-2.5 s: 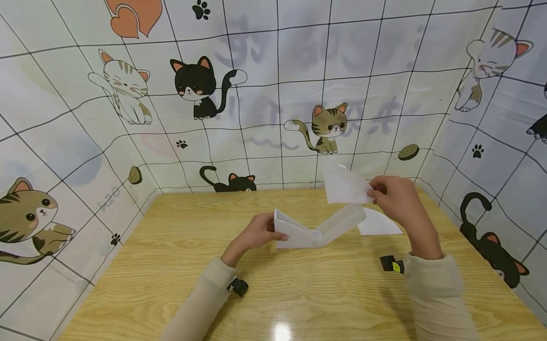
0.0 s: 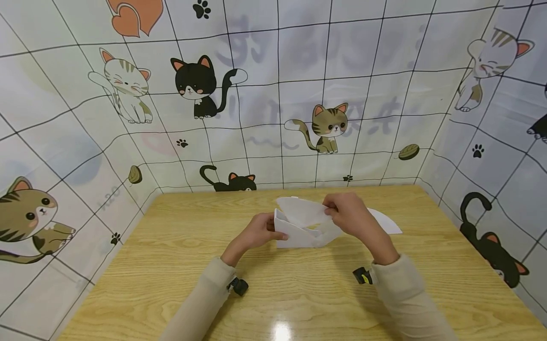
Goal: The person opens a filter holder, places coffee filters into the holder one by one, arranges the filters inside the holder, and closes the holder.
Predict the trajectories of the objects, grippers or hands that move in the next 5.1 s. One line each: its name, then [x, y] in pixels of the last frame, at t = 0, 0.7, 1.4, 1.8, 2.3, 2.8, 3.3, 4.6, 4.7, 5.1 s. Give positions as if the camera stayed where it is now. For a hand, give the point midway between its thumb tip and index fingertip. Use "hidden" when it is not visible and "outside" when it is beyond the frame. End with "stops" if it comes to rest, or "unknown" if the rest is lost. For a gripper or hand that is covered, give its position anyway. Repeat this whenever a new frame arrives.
white paper coffee filter: [302, 210] [298, 214] [297, 218] [297, 219] [296, 218] [295, 222] [294, 224] [293, 227] stops
right hand: [328, 211] [325, 216] [323, 218] [321, 219] [321, 222] [323, 226] [324, 229] [314, 231] stops

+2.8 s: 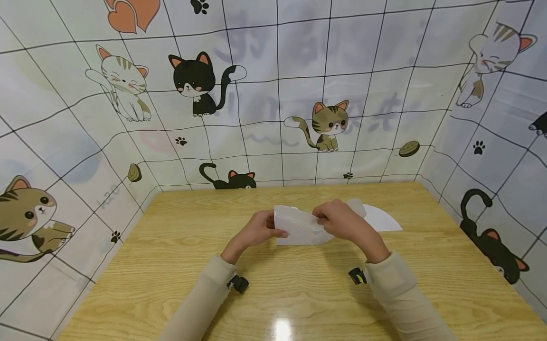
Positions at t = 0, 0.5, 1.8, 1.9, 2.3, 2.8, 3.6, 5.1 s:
right hand: [323, 223] [324, 227] [314, 228] [314, 229] [313, 232] [311, 232] [314, 235] [339, 201]

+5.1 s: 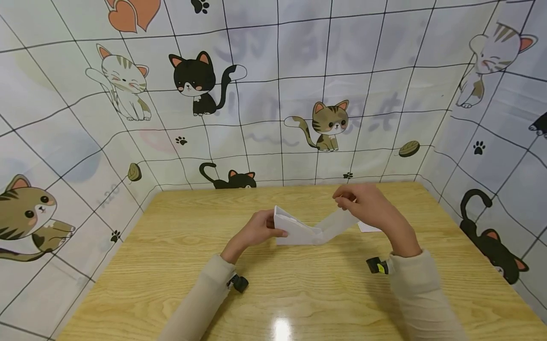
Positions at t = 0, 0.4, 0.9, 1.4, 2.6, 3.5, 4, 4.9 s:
white paper coffee filter: [368, 227] [368, 227] [368, 227] [368, 227] [375, 221] [376, 219] [376, 216] [377, 207]
right hand: [339, 201] [356, 191] [374, 194] [389, 203] [394, 222] [398, 223] [400, 218] [399, 210]

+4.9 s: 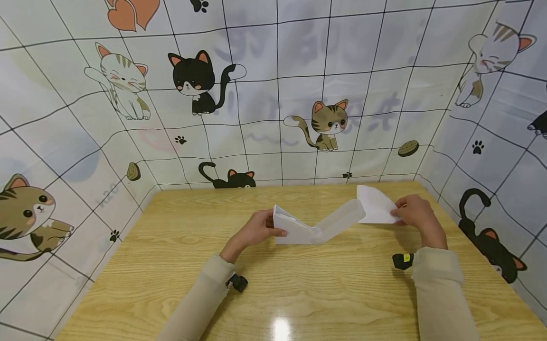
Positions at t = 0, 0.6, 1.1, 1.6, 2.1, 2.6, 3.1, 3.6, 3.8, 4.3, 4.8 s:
white paper coffee filter: [376, 207] [377, 198] [378, 190] [378, 185] [374, 180] [370, 177] [360, 178] [344, 183] [337, 186] [324, 191] [314, 197]
right hand: [398, 209] [401, 201] [401, 195] [402, 188] [399, 183] [395, 181] [385, 183] [369, 187] [362, 190] [349, 195] [339, 199]

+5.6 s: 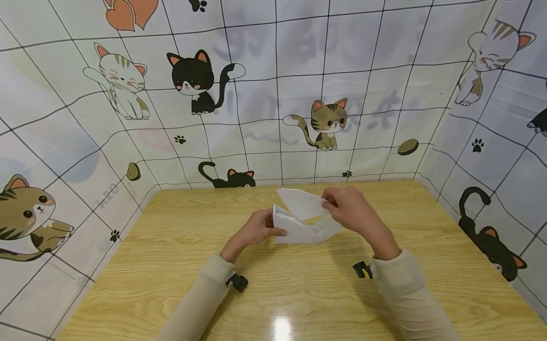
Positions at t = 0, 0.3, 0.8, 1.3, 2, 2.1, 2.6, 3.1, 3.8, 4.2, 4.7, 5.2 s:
white paper coffee filter: [302, 203] [300, 204] [297, 210] [296, 214] [296, 215] [296, 215] [296, 219] [295, 220] [294, 221] [293, 222] stops
right hand: [326, 205] [323, 207] [321, 210] [320, 212] [319, 214] [319, 214] [319, 217] [318, 219] [317, 221] [316, 223] stops

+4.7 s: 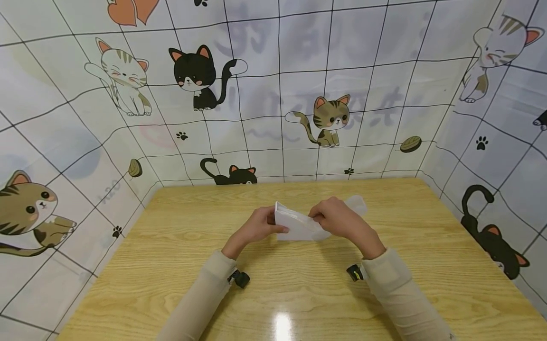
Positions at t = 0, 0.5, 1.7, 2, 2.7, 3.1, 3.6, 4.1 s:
right hand: [315, 219] [313, 220] [313, 225] [313, 223] [325, 201] [344, 191] [359, 197] [362, 206]

